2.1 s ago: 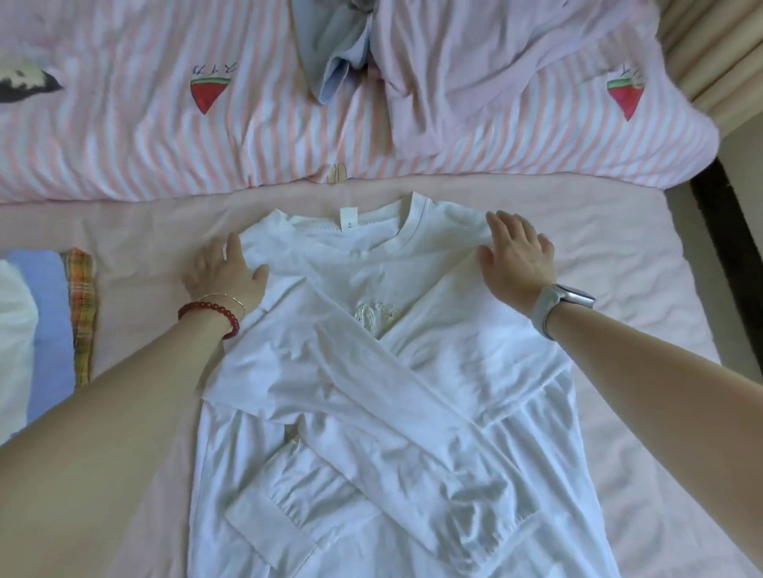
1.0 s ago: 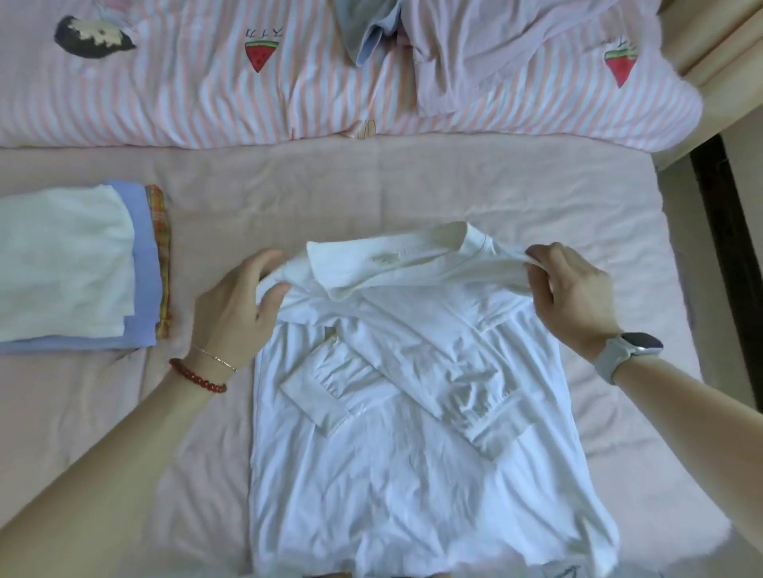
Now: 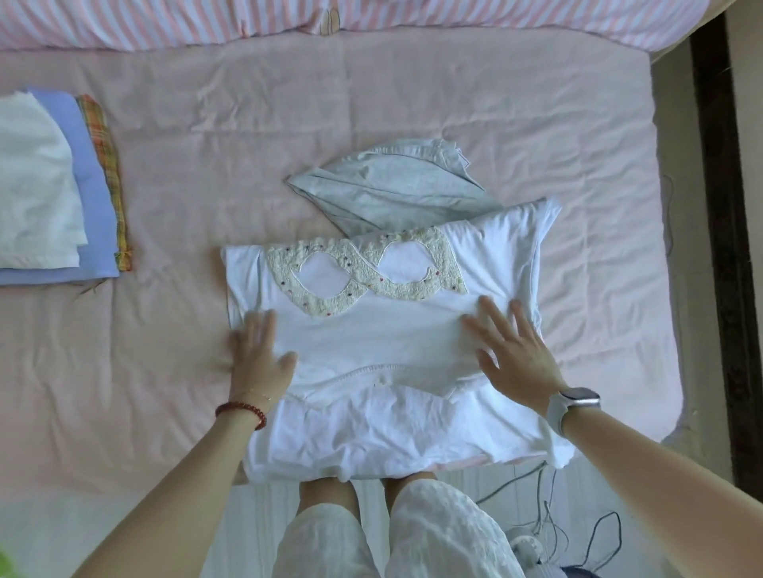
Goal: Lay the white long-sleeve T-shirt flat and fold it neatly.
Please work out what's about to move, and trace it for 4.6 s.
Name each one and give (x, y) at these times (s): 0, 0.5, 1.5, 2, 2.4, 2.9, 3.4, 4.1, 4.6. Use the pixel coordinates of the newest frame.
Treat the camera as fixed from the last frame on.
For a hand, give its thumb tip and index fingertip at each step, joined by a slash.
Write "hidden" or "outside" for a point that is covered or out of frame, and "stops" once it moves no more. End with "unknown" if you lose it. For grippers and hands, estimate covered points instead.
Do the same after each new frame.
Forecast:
white long-sleeve T-shirt: (393, 346) (398, 351) (375, 335) (364, 258) (369, 296) (370, 298) (372, 296) (377, 299) (377, 302)
left hand: (288, 350)/(271, 310) (295, 266)/(291, 235) (205, 221)/(182, 231) (152, 176)/(162, 179) (188, 362)/(218, 342) (274, 337)/(270, 318) (393, 331)/(382, 285) (430, 355)/(431, 309) (428, 353)/(429, 309)
right hand: (479, 347)/(469, 311) (478, 233)/(476, 205) (512, 187)/(520, 179) (552, 169)/(555, 154) (548, 360)/(527, 334) (508, 320)/(509, 307) (548, 265)/(553, 259) (545, 347)/(557, 346) (577, 375)/(570, 370)

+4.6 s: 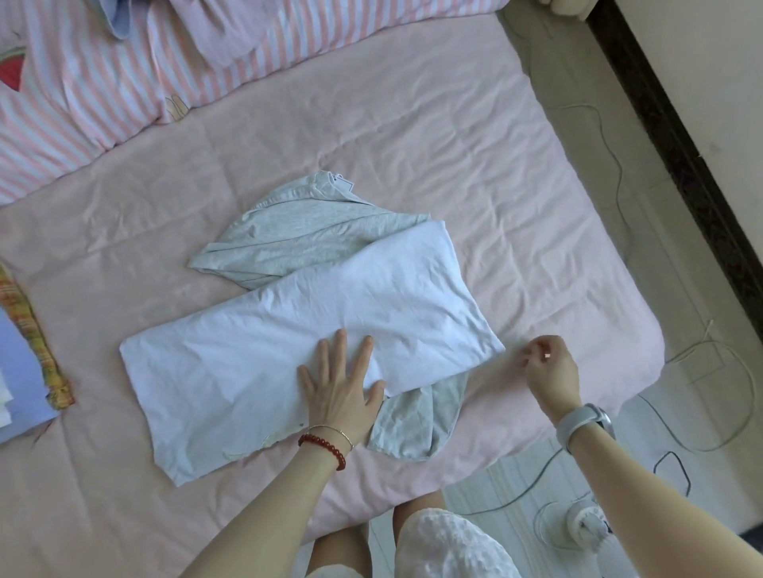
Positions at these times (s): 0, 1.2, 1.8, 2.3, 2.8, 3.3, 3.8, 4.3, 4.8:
white long-sleeve T-shirt: (310, 348) (235, 376) (222, 380) (225, 380) (235, 379) (223, 383) outside outside outside
left hand: (378, 379)/(365, 335) (107, 414)/(161, 402) (123, 392)/(137, 399) (179, 394)/(148, 363) (182, 386)/(160, 358) (153, 397)/(147, 392) outside outside outside
right hand: (532, 346)/(526, 343) (105, 425)/(103, 414) (249, 400)/(240, 361) (244, 406)/(241, 365) (277, 387)/(283, 354) (254, 371)/(252, 363) outside outside outside

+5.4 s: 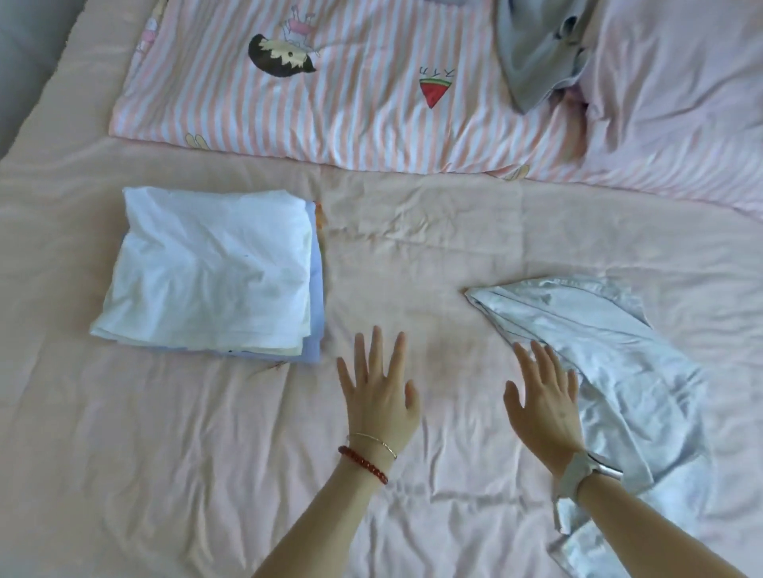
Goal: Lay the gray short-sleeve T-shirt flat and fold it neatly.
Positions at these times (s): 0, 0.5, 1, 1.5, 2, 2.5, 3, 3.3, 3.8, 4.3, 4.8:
gray short-sleeve T-shirt with pink paw prints: (620, 393) (573, 399) (721, 443) outside outside hidden outside outside outside outside outside
left hand: (405, 387)/(400, 336) (511, 416)/(492, 385) (759, 377)/(752, 356) unknown
right hand: (509, 383)/(517, 343) (657, 404)/(677, 391) outside outside unknown

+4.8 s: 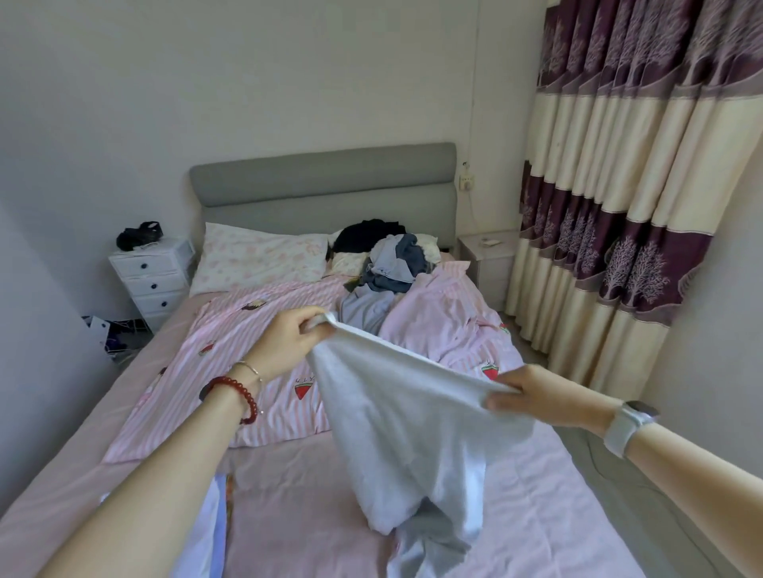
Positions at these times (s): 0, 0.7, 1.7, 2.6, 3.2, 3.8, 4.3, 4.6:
gray short-sleeve T-shirt with pink paw prints: (411, 435) (379, 306) (398, 560) (401, 571) (407, 563) (397, 554) (404, 549) (402, 543)
left hand: (333, 322)/(339, 319) (221, 172)/(234, 164) outside outside outside (460, 533)/(442, 484) (463, 539)/(443, 490) (463, 539)/(443, 491)
right hand: (484, 399)/(517, 400) (508, 172)/(504, 186) outside outside outside (508, 478)/(508, 476) (525, 460)/(527, 458) (511, 455)/(508, 454)

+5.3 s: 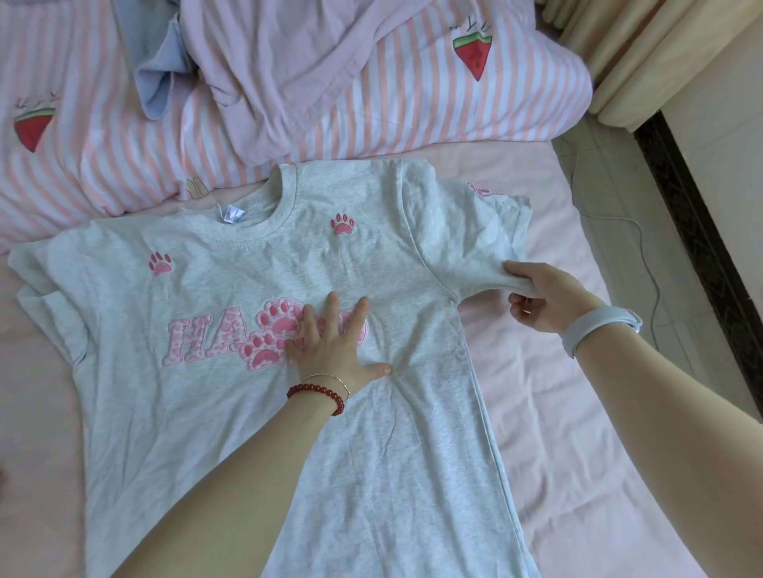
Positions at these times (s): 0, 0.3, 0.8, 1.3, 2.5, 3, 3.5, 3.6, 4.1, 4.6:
gray short-sleeve T-shirt with pink paw prints: (286, 393) (289, 388) (287, 407) (273, 425) (243, 419) (256, 406) (260, 381) (270, 374) (259, 358) (250, 379)
left hand: (391, 365)/(363, 296) (329, 298)/(332, 293) (296, 293)/(291, 285) (181, 398)/(166, 383) (92, 366)/(102, 349) (127, 332)/(117, 298) (145, 208)/(137, 209) (162, 203)/(154, 216) (132, 171)/(137, 175) (113, 191)/(114, 195)
right hand: (499, 265)/(510, 274) (374, 258)/(373, 233) (426, 341)/(401, 306) (307, 397)/(300, 342) (224, 378)/(228, 368) (234, 328)/(230, 336) (290, 224)/(286, 200) (314, 193)/(309, 168) (315, 148)/(329, 148) (295, 170)/(311, 171)

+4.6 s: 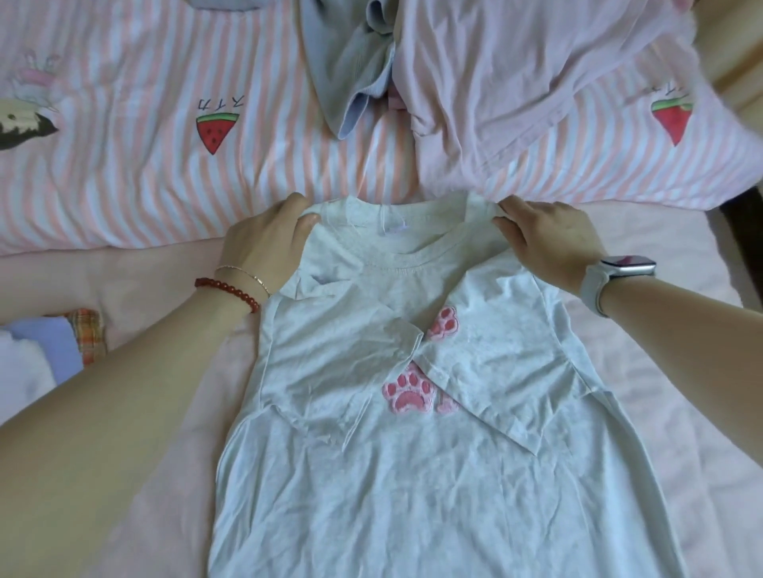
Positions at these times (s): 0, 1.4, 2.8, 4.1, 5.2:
gray short-sleeve T-shirt with pink paw prints: (423, 429) (442, 569) (427, 489) (417, 523) (413, 510)
left hand: (310, 207)/(299, 209) (366, 445)/(356, 393) (220, 342)/(205, 328) outside/(291, 568) (376, 557)/(340, 492)
right hand: (498, 212)/(507, 213) (448, 432)/(436, 389) (650, 343)/(640, 326) outside (603, 550)/(642, 516)

